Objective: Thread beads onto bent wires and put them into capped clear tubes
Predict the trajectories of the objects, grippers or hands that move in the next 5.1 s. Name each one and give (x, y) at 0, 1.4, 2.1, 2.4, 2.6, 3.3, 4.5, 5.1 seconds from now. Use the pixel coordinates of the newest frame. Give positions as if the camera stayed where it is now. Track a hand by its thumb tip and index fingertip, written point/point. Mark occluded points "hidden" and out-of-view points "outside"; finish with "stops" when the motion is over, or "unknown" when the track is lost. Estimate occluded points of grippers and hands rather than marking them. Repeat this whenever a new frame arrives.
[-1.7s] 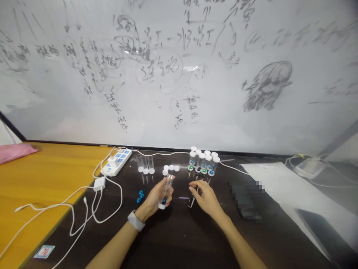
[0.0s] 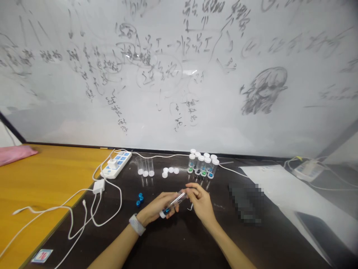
clear tube with white base and blue bead: (173, 204) (175, 197) (174, 201) (172, 201) (173, 202) (180, 183) (188, 171) (188, 171)
white tube cap: (176, 170) (183, 186) (183, 189) (183, 189) (182, 189) (188, 173) (189, 163) (189, 163)
blue bead: (140, 195) (140, 195) (140, 195) (140, 195) (140, 195) (140, 195) (140, 197) (156, 181)
left hand: (178, 192)/(183, 201) (176, 190)/(180, 186) (176, 191)/(182, 188) (177, 191)/(183, 192) (177, 190)/(183, 194) (167, 182)/(172, 184) (138, 198)/(145, 194) (157, 180)/(159, 177)
right hand: (187, 188)/(187, 187) (185, 190)/(183, 182) (185, 192)/(181, 188) (184, 191)/(179, 189) (183, 191)/(178, 188) (185, 176)/(186, 171) (201, 183)/(197, 182) (205, 194)/(203, 196)

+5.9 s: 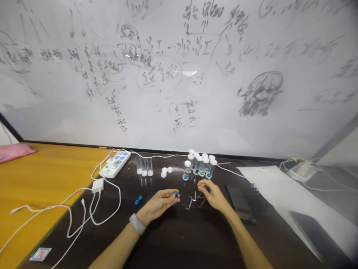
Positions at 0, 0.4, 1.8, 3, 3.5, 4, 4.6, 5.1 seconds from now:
blue bead: (176, 194) (177, 198) (177, 198) (181, 200) (174, 191) (175, 192) (179, 194) (180, 196)
thin bent wire: (199, 185) (188, 190) (181, 192) (182, 187) (173, 181) (173, 182) (177, 183) (179, 184)
tiny set screw: (182, 238) (182, 238) (182, 238) (182, 238) (183, 238) (182, 216) (182, 194) (182, 195)
left hand: (176, 197)/(178, 192) (181, 203)/(178, 198) (182, 203)/(178, 199) (185, 205)/(185, 199) (177, 194)/(175, 189) (178, 196)/(176, 190) (181, 199)/(181, 192) (182, 201)/(181, 193)
right hand: (200, 186)/(198, 188) (191, 187)/(188, 185) (184, 194)/(181, 192) (180, 193)/(181, 198) (186, 239)/(182, 235) (181, 217)/(181, 221) (183, 193)/(181, 197) (183, 192)/(181, 196)

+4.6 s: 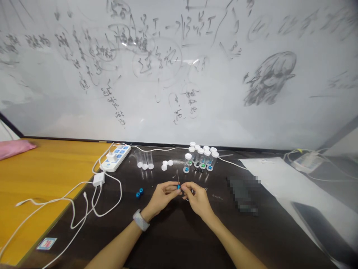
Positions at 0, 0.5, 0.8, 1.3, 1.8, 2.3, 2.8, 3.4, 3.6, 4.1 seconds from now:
small silver hex key: (189, 199) (189, 199) (189, 199) (189, 199) (189, 199) (189, 199) (188, 199) (186, 187) stops
right hand: (183, 186)/(181, 189) (183, 185)/(181, 188) (184, 186)/(181, 190) (184, 189)/(181, 192) (183, 187)/(179, 189) (188, 183)/(183, 183) (188, 200)/(188, 203) (192, 181)/(193, 188) (190, 182)/(190, 189) (189, 182)/(190, 189)

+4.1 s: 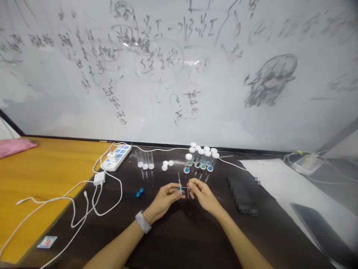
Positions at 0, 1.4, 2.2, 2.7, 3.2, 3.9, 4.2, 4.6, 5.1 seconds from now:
right hand: (189, 183)/(190, 189) (187, 192)/(180, 189) (183, 190)/(186, 193) (185, 192)/(182, 191) (182, 192)/(185, 193) (183, 193)/(184, 193) (185, 193)/(180, 190) (185, 192)/(183, 194) (185, 192)/(181, 190)

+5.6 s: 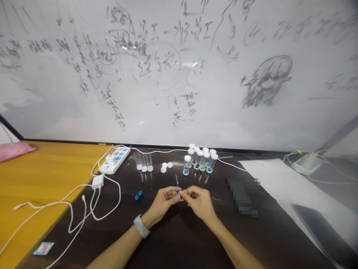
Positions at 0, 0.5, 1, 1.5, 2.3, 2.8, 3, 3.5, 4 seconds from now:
blue bead: (178, 193) (178, 192) (178, 191) (177, 192) (177, 192) (176, 190) (173, 187) (169, 183) (169, 182)
thin bent wire: (177, 181) (174, 181) (175, 180) (174, 181) (175, 180) (174, 179) (171, 177) (166, 175) (160, 177)
small silver hex key: hidden hidden (182, 191) (182, 191) (183, 191) (182, 190) (184, 188) (182, 206) (182, 206)
left hand: (181, 197)/(182, 190) (180, 193)/(182, 192) (180, 194)/(181, 188) (182, 195)/(181, 189) (181, 195)/(180, 189) (180, 193)/(179, 188) (177, 190)/(176, 184) (171, 184)/(171, 181) (170, 184)/(168, 182)
right hand: (182, 191)/(185, 199) (182, 193)/(179, 197) (188, 191)/(186, 198) (187, 186)/(184, 202) (185, 187)/(183, 201) (186, 186)/(184, 201) (187, 185)/(186, 200) (182, 200)/(188, 214) (202, 175)/(202, 172)

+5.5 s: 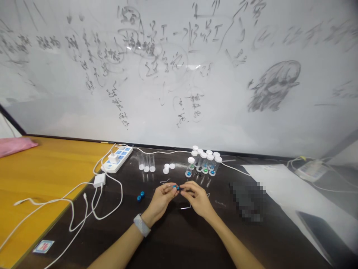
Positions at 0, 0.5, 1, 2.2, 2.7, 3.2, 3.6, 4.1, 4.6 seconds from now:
right hand: (182, 191)/(180, 188) (182, 190)/(182, 188) (182, 189)/(181, 187) (185, 193)/(183, 190) (183, 191)/(183, 188) (184, 188)/(180, 187) (184, 188)/(182, 199) stops

